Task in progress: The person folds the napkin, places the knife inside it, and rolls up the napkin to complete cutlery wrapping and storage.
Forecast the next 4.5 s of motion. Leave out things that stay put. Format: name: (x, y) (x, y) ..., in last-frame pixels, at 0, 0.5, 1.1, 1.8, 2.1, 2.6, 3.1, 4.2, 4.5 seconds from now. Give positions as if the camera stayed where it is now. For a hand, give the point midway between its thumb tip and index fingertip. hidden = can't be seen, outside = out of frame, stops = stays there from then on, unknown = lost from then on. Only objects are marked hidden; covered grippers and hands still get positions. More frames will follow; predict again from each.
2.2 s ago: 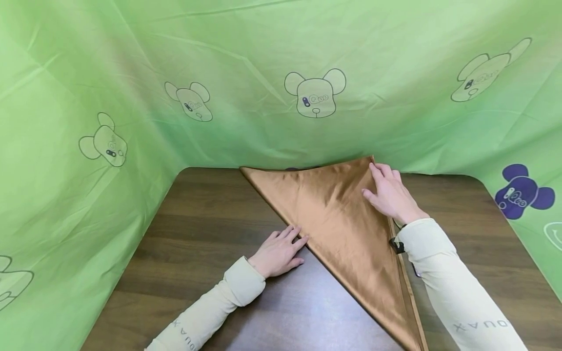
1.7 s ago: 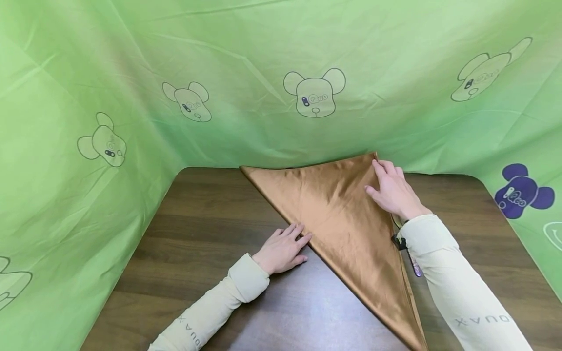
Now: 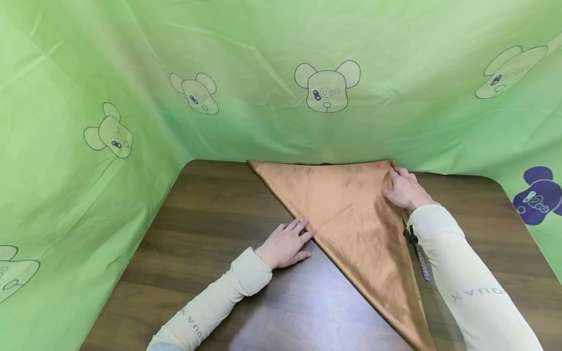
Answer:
right hand: (395, 178) (395, 183) (386, 199) (388, 203) (387, 200) (387, 195) (379, 196) (356, 214) (348, 244)

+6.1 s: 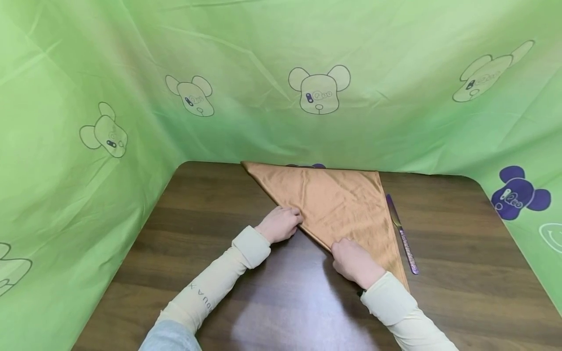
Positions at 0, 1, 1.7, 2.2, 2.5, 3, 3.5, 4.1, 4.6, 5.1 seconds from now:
bronze satin napkin: (344, 219) (344, 218) (338, 223) (336, 225) (333, 225) (327, 230) (320, 236) (317, 238) stops
left hand: (302, 227) (297, 222) (288, 230) (277, 224) (267, 227) (257, 242) (250, 259) (248, 265) (238, 262) (231, 265)
right hand: (345, 262) (352, 264) (362, 276) (367, 282) (367, 285) (368, 286) (370, 285) (372, 286) (374, 289) (379, 297)

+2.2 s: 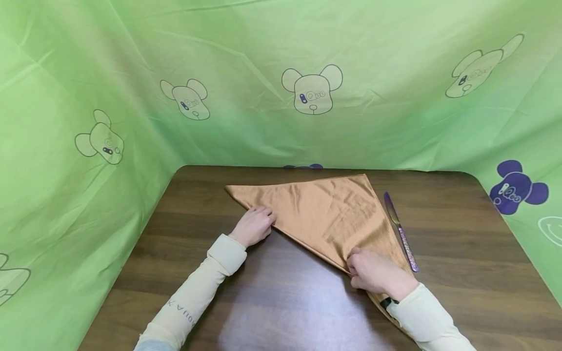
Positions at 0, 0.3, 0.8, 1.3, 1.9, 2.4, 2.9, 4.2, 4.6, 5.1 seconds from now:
bronze satin napkin: (334, 224) (330, 225) (325, 230) (318, 236) (315, 238) (314, 239) (314, 242) (311, 245) stops
left hand: (275, 226) (265, 229) (255, 244) (248, 261) (247, 267) (236, 264) (230, 268) (210, 270) stops
right hand: (365, 281) (365, 284) (367, 285) (369, 284) (371, 285) (373, 288) (378, 296) (405, 309) (424, 318) (452, 326)

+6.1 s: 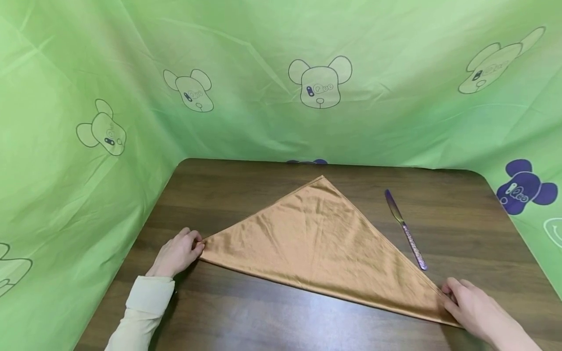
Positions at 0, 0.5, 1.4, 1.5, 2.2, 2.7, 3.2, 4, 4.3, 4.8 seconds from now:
right hand: (454, 301) (450, 297) (447, 289) (447, 289) (453, 291) (458, 287) (468, 286) (438, 256) (433, 254) (430, 250)

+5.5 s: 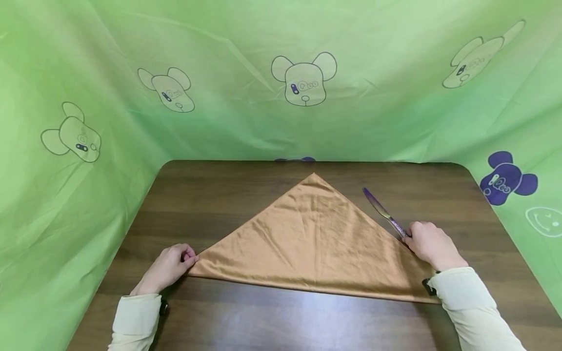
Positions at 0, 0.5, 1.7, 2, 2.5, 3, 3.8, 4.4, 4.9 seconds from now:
iridescent purple table knife: (392, 219) (390, 220) (393, 219) (392, 219) (372, 222) (357, 228) (344, 239) (336, 246) (328, 254)
right hand: (418, 243) (418, 242) (417, 245) (415, 243) (400, 242) (388, 248) (378, 255) (369, 259) (363, 266)

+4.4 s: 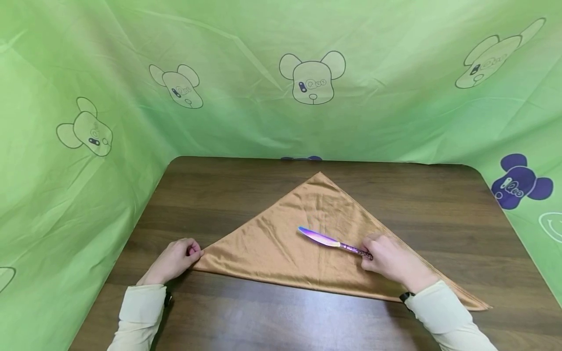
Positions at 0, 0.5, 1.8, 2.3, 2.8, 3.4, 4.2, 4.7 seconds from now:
iridescent purple table knife: (341, 246) (332, 254) (317, 270) (315, 272) (313, 275) stops
right hand: (374, 260) (367, 267) (353, 279) (351, 280) (349, 281) (347, 282) (344, 284) (351, 277)

